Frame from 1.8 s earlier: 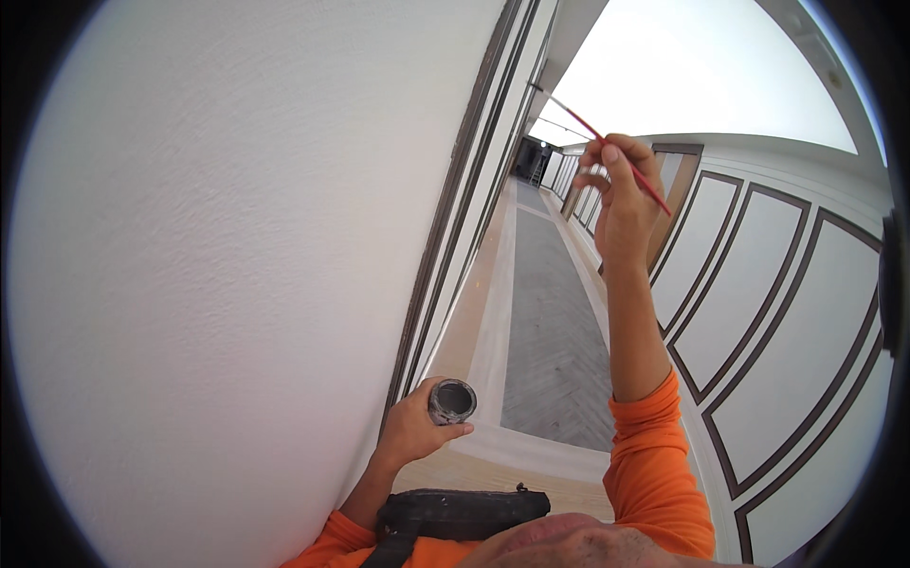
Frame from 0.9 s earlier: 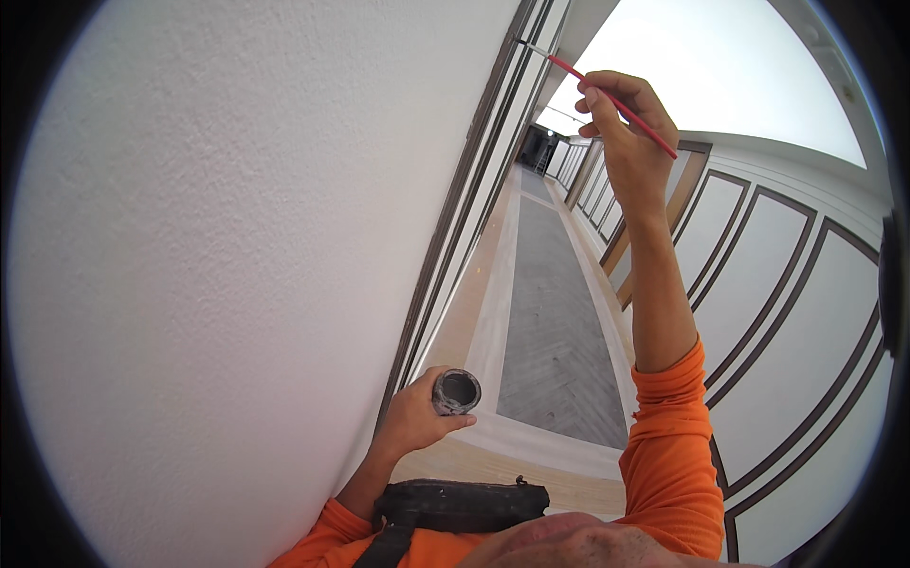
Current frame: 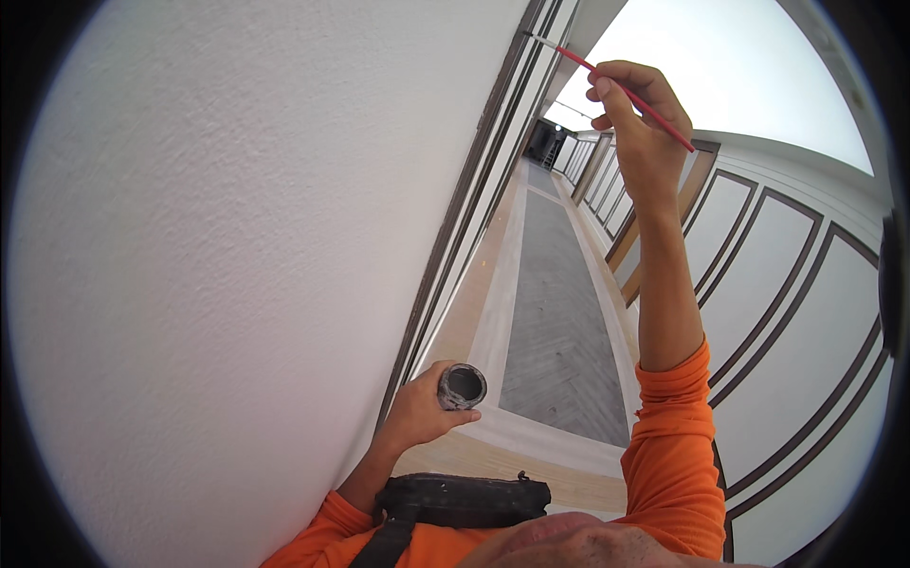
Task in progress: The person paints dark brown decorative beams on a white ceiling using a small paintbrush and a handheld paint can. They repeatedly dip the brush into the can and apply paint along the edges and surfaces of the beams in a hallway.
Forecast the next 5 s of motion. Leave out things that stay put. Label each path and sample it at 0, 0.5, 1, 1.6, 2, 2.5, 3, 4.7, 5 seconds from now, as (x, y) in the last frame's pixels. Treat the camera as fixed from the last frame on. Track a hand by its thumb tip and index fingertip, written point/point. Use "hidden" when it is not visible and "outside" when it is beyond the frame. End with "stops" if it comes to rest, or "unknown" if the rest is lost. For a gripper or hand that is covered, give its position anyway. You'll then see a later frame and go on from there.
small red-handled paintbrush: (613, 84) (619, 70) (610, 81) (606, 98) (604, 96) (617, 63) (617, 59) (543, 350) (536, 359)
right hand: (600, 80)/(598, 68) (607, 68)/(602, 59) (601, 79)/(596, 70) (594, 99)/(592, 88) (593, 95)/(590, 85) (604, 63)/(602, 53) (601, 55)/(599, 45) (542, 349)/(543, 346) (524, 363)/(521, 359)

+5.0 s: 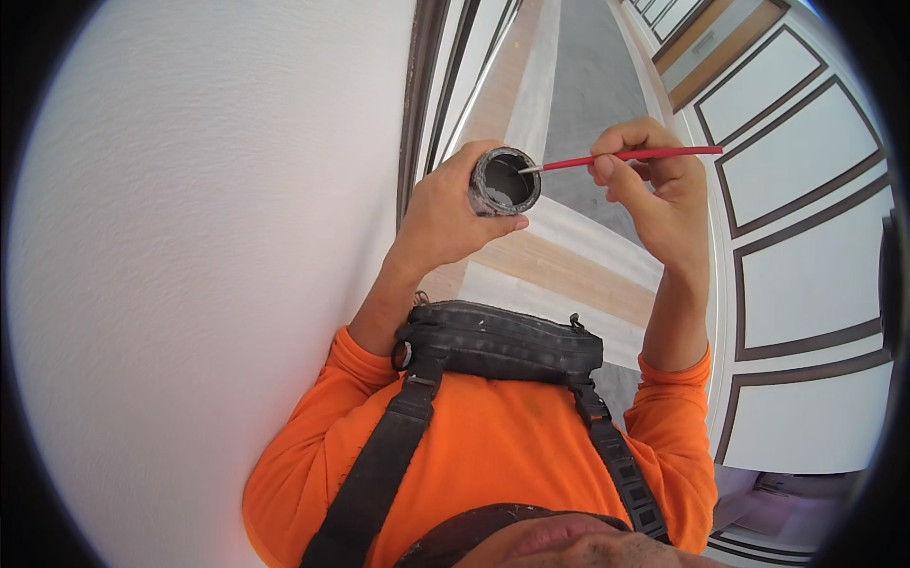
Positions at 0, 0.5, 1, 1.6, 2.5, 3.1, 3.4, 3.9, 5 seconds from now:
small red-handled paintbrush: (621, 156) (602, 157) (622, 154) (571, 165) (588, 156) (636, 114) hidden hidden hidden
right hand: (602, 160)/(597, 152) (586, 161)/(582, 155) (631, 150)/(624, 147) (595, 168)/(585, 179) (610, 148)/(597, 172) (679, 137)/(658, 124) unknown

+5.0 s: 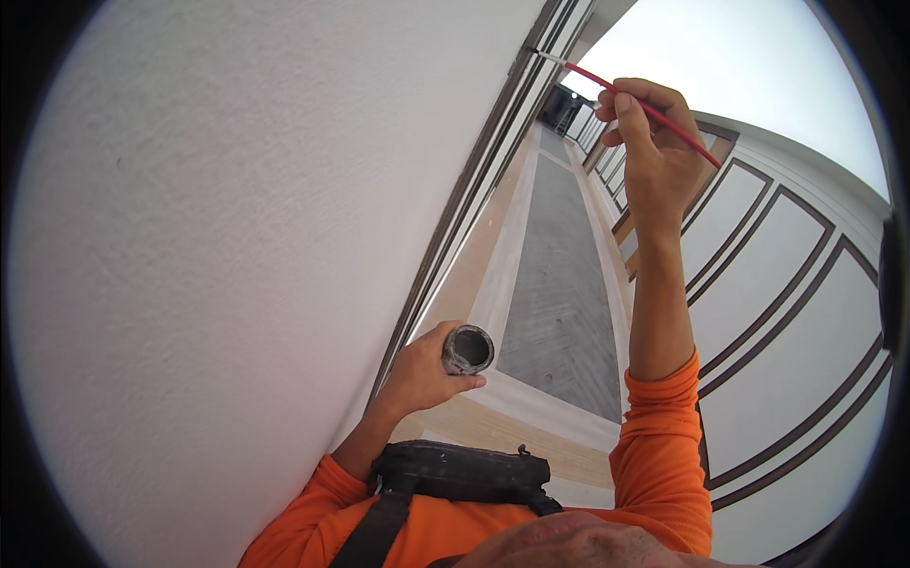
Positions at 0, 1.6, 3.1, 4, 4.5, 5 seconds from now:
small red-handled paintbrush: (628, 99) (666, 35) (623, 108) (554, 327) (527, 341) (528, 345)
right hand: (624, 94)/(619, 83) (657, 31)/(655, 19) (613, 104)/(610, 94) (558, 327)/(555, 321) (517, 341)/(514, 339) (524, 347)/(523, 344)

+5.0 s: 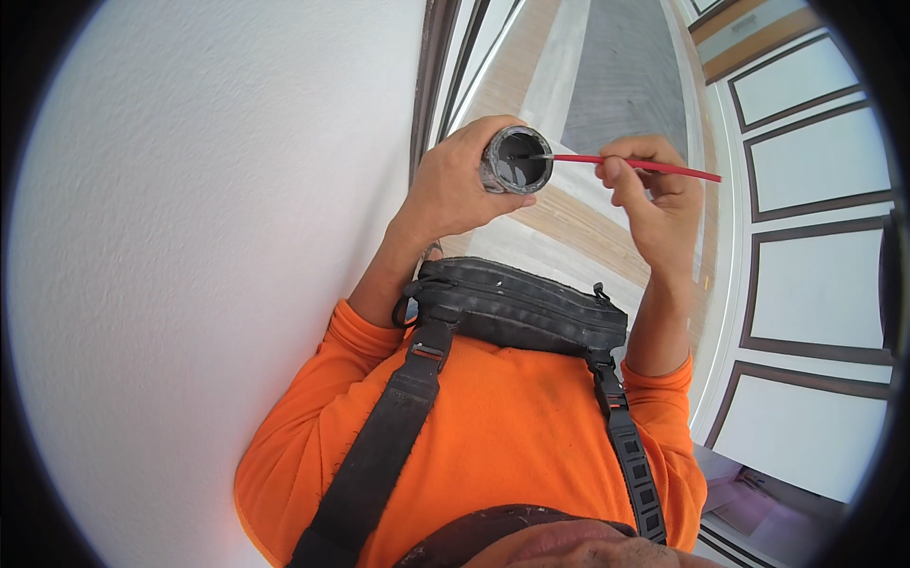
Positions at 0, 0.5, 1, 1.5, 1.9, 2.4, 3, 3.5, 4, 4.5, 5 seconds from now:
small red-handled paintbrush: (616, 160) (609, 156) (584, 143) (692, 57) (658, 52) (655, 23) outside (662, 12) outside (645, 18) outside
right hand: (610, 161)/(608, 156) (635, 155)/(621, 154) (609, 137)/(594, 156) (727, 96)/(714, 78) (658, 72)/(668, 52) (635, 32)/(649, 13) outside (638, 9)/outside outside (624, 15)/(630, 2) outside

